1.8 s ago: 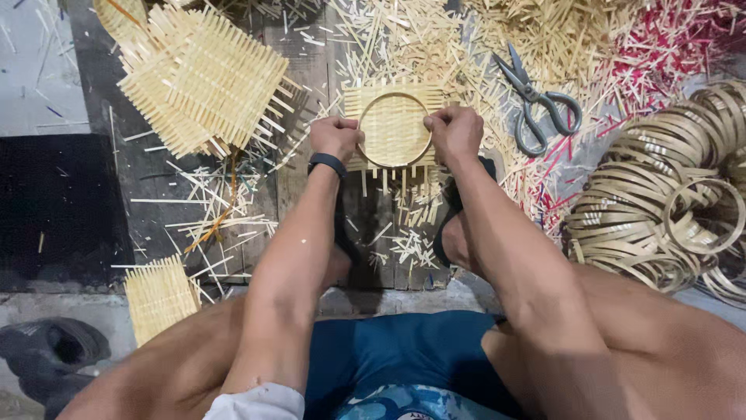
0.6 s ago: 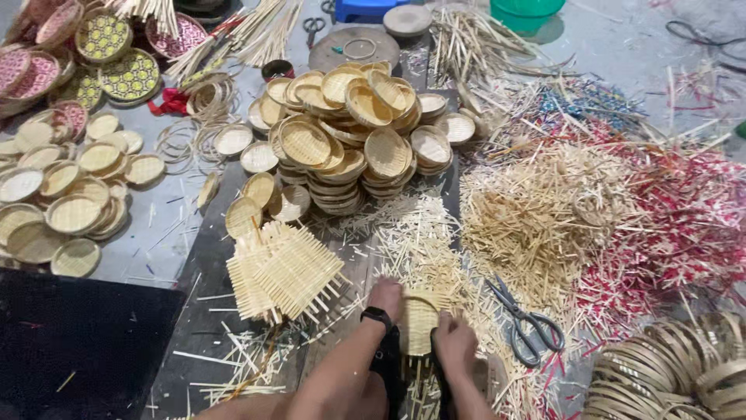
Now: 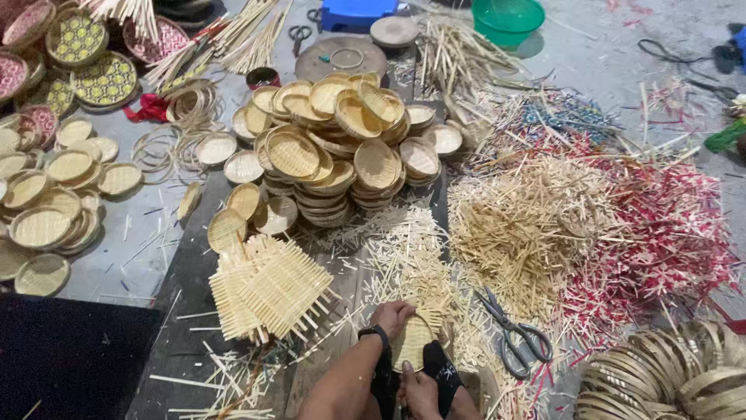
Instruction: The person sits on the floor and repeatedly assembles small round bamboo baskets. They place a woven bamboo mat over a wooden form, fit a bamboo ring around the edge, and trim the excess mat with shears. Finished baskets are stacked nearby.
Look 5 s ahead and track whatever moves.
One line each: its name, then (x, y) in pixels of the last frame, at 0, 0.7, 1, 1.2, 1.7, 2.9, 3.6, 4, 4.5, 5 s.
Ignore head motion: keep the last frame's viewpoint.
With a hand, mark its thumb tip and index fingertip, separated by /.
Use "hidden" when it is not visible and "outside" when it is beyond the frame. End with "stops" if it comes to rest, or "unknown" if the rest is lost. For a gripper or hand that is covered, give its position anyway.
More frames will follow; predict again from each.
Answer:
grey metal shears: (508, 327) (508, 327) (508, 327) (508, 327) (512, 326) (485, 354) (476, 335) (471, 332) (476, 332) (470, 333)
woven bamboo mat: (413, 338) (410, 339) (410, 340) (430, 305) (428, 332) (427, 317) (432, 318) stops
thin bamboo ring: (410, 341) (410, 339) (410, 340) (427, 311) hidden (426, 322) stops
left hand: (414, 309)/(413, 309) (417, 305)/(406, 314) (419, 319)/(415, 308) (421, 323)/(417, 307) (432, 368)/(422, 325) (439, 341)/(415, 306) (438, 345)/(430, 305) (439, 341)/(421, 309) (430, 344)/(432, 312) (439, 346)/(433, 314)
right hand: (399, 353)/(396, 375) (423, 315)/(429, 329) (430, 315)/(434, 323) (498, 303)/(507, 304) (509, 362)/(523, 347) (482, 368)/(498, 357) (487, 348)/(500, 337) stops

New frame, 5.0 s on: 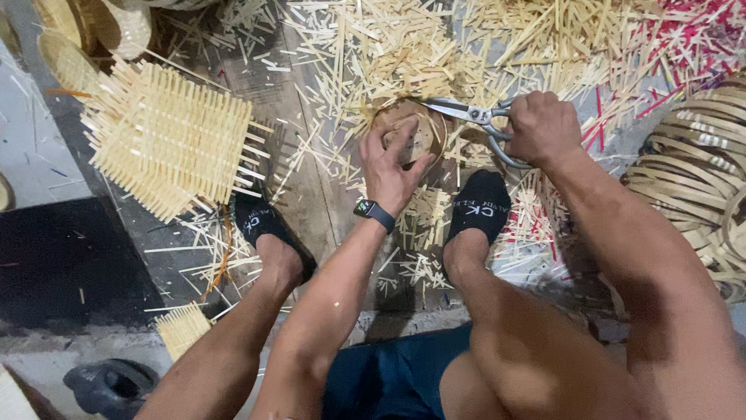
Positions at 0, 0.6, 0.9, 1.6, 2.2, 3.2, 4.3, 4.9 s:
grey metal shears: (480, 117) (477, 113) (482, 115) (479, 119) (473, 113) (532, 89) (526, 93) (526, 93)
round wooden form with block handle: (411, 136) (411, 137) (409, 136) (407, 136) (411, 135) (420, 145) (418, 151) (428, 153)
woven bamboo mat: (411, 134) (411, 132) (409, 129) (407, 134) (411, 133) (420, 140) (417, 150) (413, 130)
thin bamboo ring: (411, 136) (411, 136) (409, 132) (407, 137) (411, 134) (420, 143) (417, 151) (413, 131)
left hand: (427, 161)/(412, 121) (418, 168)/(429, 132) (419, 158)/(417, 112) (407, 161)/(402, 115) (425, 162)/(441, 125) (391, 123)/(381, 112) (397, 167)/(403, 169) (402, 133)/(403, 119)
right hand: (512, 130)/(525, 115) (495, 136)/(521, 110) (494, 133)/(526, 105) (488, 142)/(522, 121) (489, 134)/(519, 104) (521, 135)/(562, 101) (445, 159)/(452, 161) (420, 160)/(426, 151)

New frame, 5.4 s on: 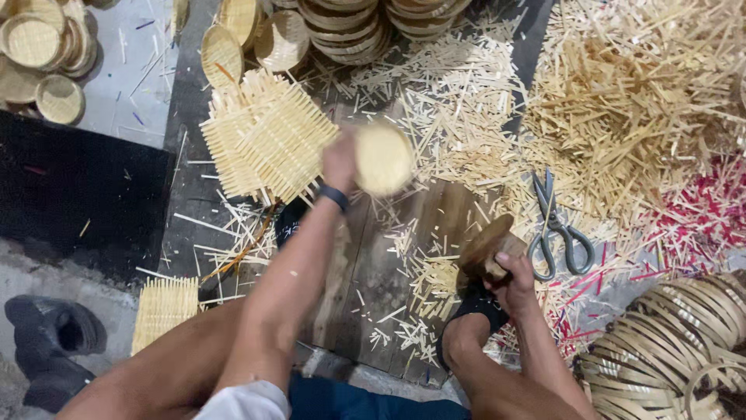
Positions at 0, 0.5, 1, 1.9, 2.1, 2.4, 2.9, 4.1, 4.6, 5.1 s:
round wooden form with block handle: (492, 247) (471, 242) (434, 215) hidden hidden hidden hidden hidden hidden hidden
woven bamboo mat: (382, 160) (224, 13) stops
thin bamboo ring: (382, 160) (224, 13) stops
woven bamboo mat: (289, 142) (289, 142) (292, 144) (439, 207) (433, 208) stops
thin bamboo ring: hidden hidden hidden hidden hidden hidden outside (471, 384) (450, 218) (442, 252)
left hand: (345, 129)/(357, 133) (396, 180)/(400, 183) (348, 194)/(333, 152) (411, 221)/(387, 192) (403, 212)/(395, 200) (399, 214)/(391, 204) (369, 184)/(349, 164) (433, 207)/(429, 289) (384, 165)/(420, 188) (422, 181)/(413, 207)
right hand: (503, 256)/(493, 253) (478, 252)/(470, 248) (456, 235)/(454, 231) (459, 227)/(466, 219) (456, 226)/(467, 219) (455, 227)/(466, 218) (716, 350)/(736, 366) (445, 315)/(454, 307) (540, 224)/(516, 201) (511, 211)/(508, 251)

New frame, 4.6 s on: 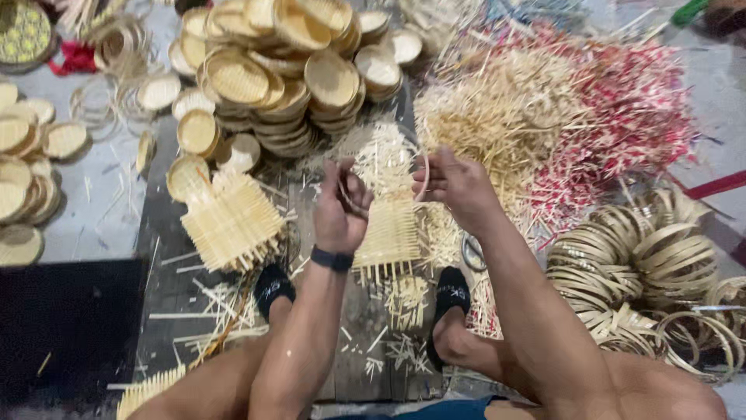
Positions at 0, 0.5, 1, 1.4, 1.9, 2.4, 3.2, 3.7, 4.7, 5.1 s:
thin bamboo ring: (385, 184) (391, 225) (381, 226) (382, 237) (381, 237) (381, 238) (388, 236) stops
left hand: (339, 166)/(363, 172) (364, 185)/(364, 202) (350, 209)/(349, 211) (355, 236)/(352, 232) (356, 236)/(351, 234) (357, 236)/(352, 231) (382, 209)/(382, 208) (383, 208)/(380, 212) (388, 262)/(390, 258) (408, 240)/(389, 217)
right hand: (427, 165)/(416, 166) (420, 183)/(428, 208) (407, 216)/(409, 217) (405, 226)/(408, 223) (405, 227)/(409, 224) (406, 230)/(410, 227) (382, 260)/(384, 278) (393, 245)/(395, 258) (503, 231)/(512, 229) (477, 256)/(487, 243)

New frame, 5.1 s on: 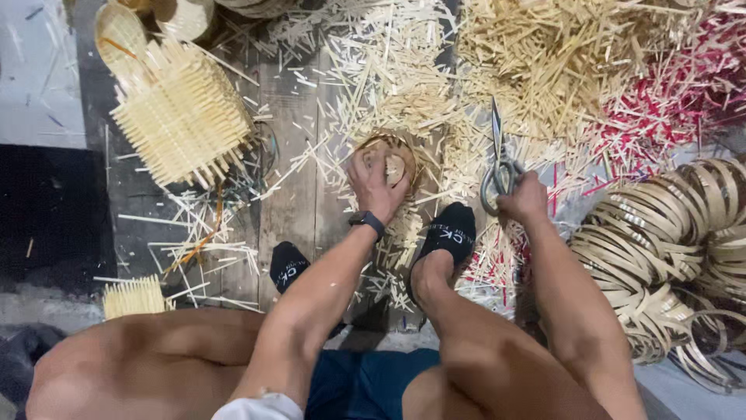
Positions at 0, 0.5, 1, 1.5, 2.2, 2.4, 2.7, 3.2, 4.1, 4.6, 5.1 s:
grey metal shears: (499, 163) (485, 188) (467, 163) (459, 162) (461, 160) (458, 160) (455, 156) (464, 161) (457, 164) (463, 174) (457, 163)
round wooden form with block handle: (387, 163) (403, 156) (408, 159) (406, 157) (399, 155) (399, 155) (402, 155) (400, 156) (404, 158) (407, 158) (408, 167)
woven bamboo mat: (388, 156) (404, 152) (409, 155) (406, 154) (400, 150) (400, 150) (403, 151) (400, 152) (405, 156) (407, 157) (408, 165)
thin bamboo ring: (386, 165) (403, 156) (408, 159) (406, 157) (399, 155) (399, 154) (402, 154) (400, 154) (404, 158) (407, 158) (408, 166)
left hand: (408, 175)/(387, 141) (413, 178)/(399, 135) (416, 180)/(403, 137) (403, 174)/(393, 134) (416, 181)/(413, 143) (414, 179)/(418, 147) (408, 185)/(424, 160) (407, 181)/(398, 136) (400, 184)/(411, 145) (409, 186)/(411, 144) (395, 189)/(422, 157)
right hand: (498, 196)/(518, 179) (478, 202)/(502, 194) (473, 180)/(495, 167) (472, 184)/(493, 166) (469, 179)/(493, 165) (470, 175)/(490, 162) (473, 174)/(489, 158) (476, 172)/(493, 164) (473, 181)/(489, 177) (470, 197)/(494, 188) (476, 182)/(493, 168)

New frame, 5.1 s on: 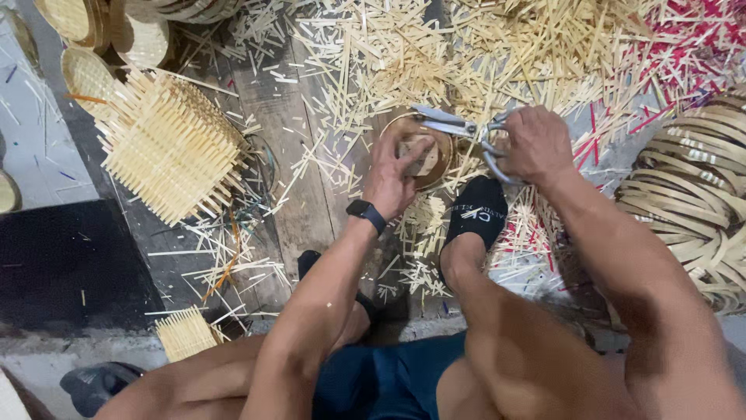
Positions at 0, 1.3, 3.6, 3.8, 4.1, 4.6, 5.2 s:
grey metal shears: (472, 129) (539, 105) stops
round wooden form with block handle: (416, 152) (421, 165) (449, 159) (429, 155) (391, 142) (384, 134) hidden
woven bamboo mat: (416, 149) (422, 157) (63, 44) (67, 94) stops
thin bamboo ring: (416, 150) (422, 157) (63, 44) (67, 94) stops
woven bamboo mat: (174, 150) (174, 150) (174, 150) (174, 150) (174, 150) (181, 149) (372, 151)
left hand: (407, 178)/(429, 138) (402, 130)/(399, 124) (96, 57)/(121, 48) (326, 125)/(328, 128) (362, 155)/(357, 145) (156, 185)/(144, 187) (316, 157)/(302, 148)
right hand: (498, 148)/(515, 127) (445, 144)/(447, 141) (457, 161)/(447, 170) (435, 165)/(429, 174) (420, 147)/(407, 152) (415, 154)/(416, 145) (434, 143)/(424, 142)

